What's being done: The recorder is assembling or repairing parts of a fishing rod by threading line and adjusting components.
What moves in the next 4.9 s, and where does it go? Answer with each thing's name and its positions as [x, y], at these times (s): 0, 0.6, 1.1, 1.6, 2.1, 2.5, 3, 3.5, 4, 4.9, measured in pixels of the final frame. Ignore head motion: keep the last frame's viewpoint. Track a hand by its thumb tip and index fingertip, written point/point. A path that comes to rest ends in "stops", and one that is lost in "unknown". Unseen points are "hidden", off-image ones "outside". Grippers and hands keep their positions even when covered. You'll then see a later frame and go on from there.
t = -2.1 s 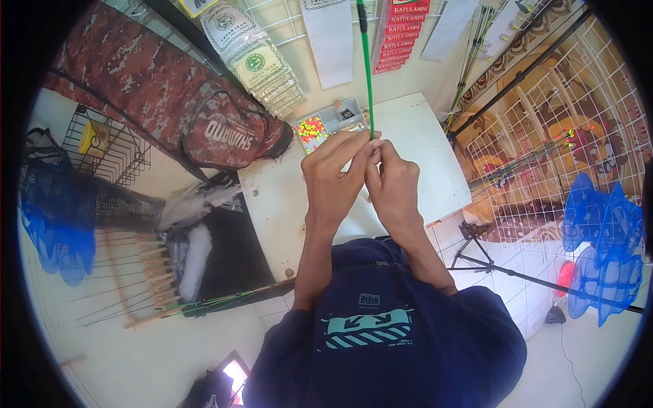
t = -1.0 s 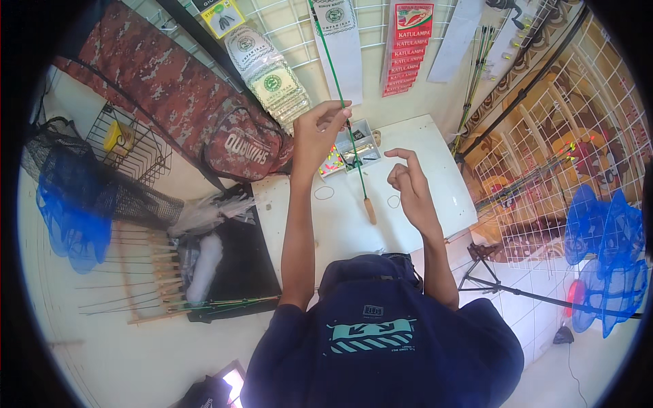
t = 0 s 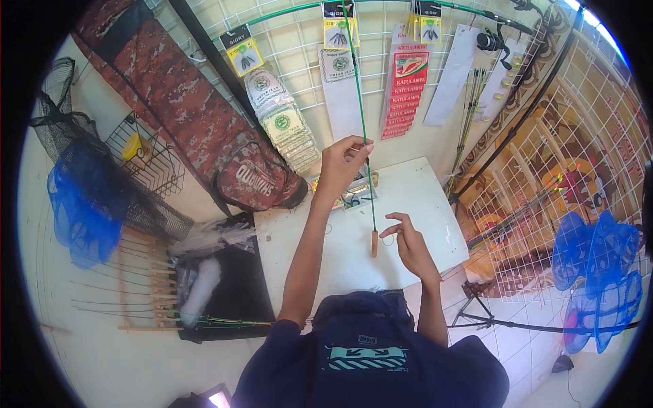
green fishing rod with wooden handle: [362, 120] [346, 57] [346, 57] [346, 57] [346, 57] [346, 57] [346, 57] [346, 57] [346, 57] [367, 157]
left hand: [369, 149]/[369, 145] [371, 171]/[359, 153] [389, 244]/[390, 241] [393, 246]/[393, 247] [388, 236]/[388, 236] [374, 204]/[357, 189] [367, 199]/[352, 188] [384, 247]/[381, 247] [379, 254]/[377, 255] [368, 168]/[362, 155]
right hand: [399, 231]/[392, 217] [399, 241]/[399, 227] [386, 252]/[392, 206] [395, 253]/[390, 218] [399, 235]/[399, 233] [399, 227]/[399, 227] [399, 226]/[399, 225] [388, 248]/[387, 246] [385, 258]/[385, 255] [392, 206]/[393, 205]

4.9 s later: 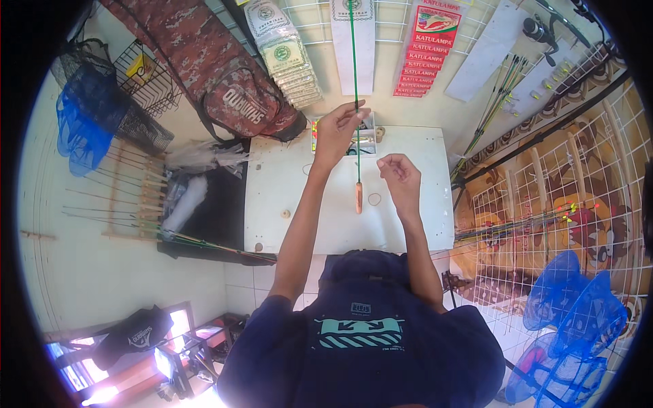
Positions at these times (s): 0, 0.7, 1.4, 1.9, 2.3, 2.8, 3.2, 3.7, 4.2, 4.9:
green fishing rod with wooden handle: [356, 102] [384, 103] [390, 103] [397, 102] [405, 100] [404, 96] [407, 96] [410, 85] [422, 68] [422, 60]
left hand: [362, 116]/[361, 102] [380, 136]/[377, 123] [382, 140]/[381, 124] [383, 145]/[384, 129] [386, 148]/[389, 135] [387, 149]/[389, 135] unknown
right hand: [379, 164]/[381, 163] [392, 139]/[394, 134] [390, 142]/[394, 135] [390, 140]/[396, 134] [392, 139]/[394, 131] [392, 136]/[394, 125] [392, 141]/[392, 131] [401, 127]/[400, 124] [427, 65]/[431, 57] [434, 45]/[433, 40]

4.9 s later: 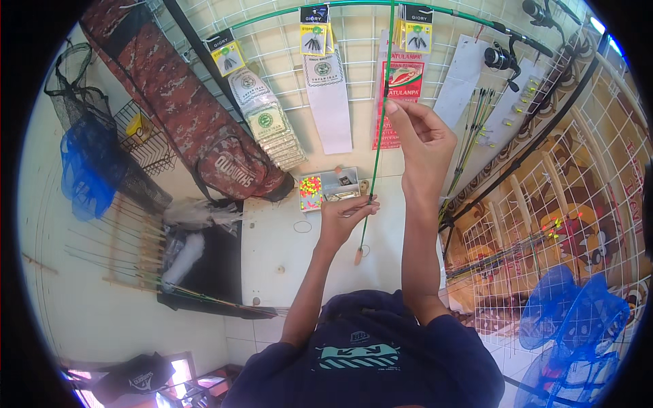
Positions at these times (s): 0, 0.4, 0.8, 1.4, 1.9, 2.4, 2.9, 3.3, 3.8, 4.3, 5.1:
green fishing rod with wooden handle: [382, 124] [382, 123] [384, 122] [383, 116] [388, 112] [393, 117] [378, 133] [349, 139] [327, 177] [341, 185] [360, 195]
left hand: [371, 209]/[372, 197] [372, 208]/[372, 197] [373, 208]/[373, 197] [374, 207]/[374, 196] [376, 207]/[376, 197] [374, 208]/[375, 198] [336, 206]/[334, 193] [289, 219]/[286, 209] [264, 237]/[265, 231] [232, 252]/[233, 242] [288, 250]/[270, 213]
right hand: [391, 107]/[392, 101] [393, 104]/[393, 105] [391, 99]/[392, 100] [391, 92]/[393, 86] [396, 90]/[397, 89] [409, 81]/[407, 82] [433, 67]/[428, 68] [394, 106]/[389, 105] [405, 127]/[405, 123] [354, 181]/[354, 183] [362, 196]/[360, 197]

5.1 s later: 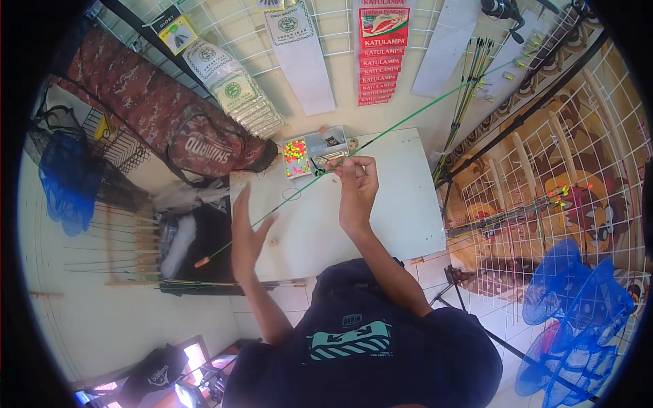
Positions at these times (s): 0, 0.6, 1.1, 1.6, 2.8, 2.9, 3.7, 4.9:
green fishing rod with wooden handle: [345, 159] [348, 159] [350, 153] [349, 152] [370, 141] [372, 140] [384, 134] [383, 136]
left hand: [275, 225]/[251, 188] [328, 175]/[328, 163] [325, 172]/[328, 164] [324, 171]/[325, 163] [324, 175]/[326, 165] stops
right hand: [348, 161]/[346, 162] [351, 162]/[348, 161] [358, 155]/[354, 153] [362, 153]/[358, 150] [413, 124]/[408, 119] [420, 119]/[415, 114] [462, 88]/[457, 83] [465, 89]/[457, 84]

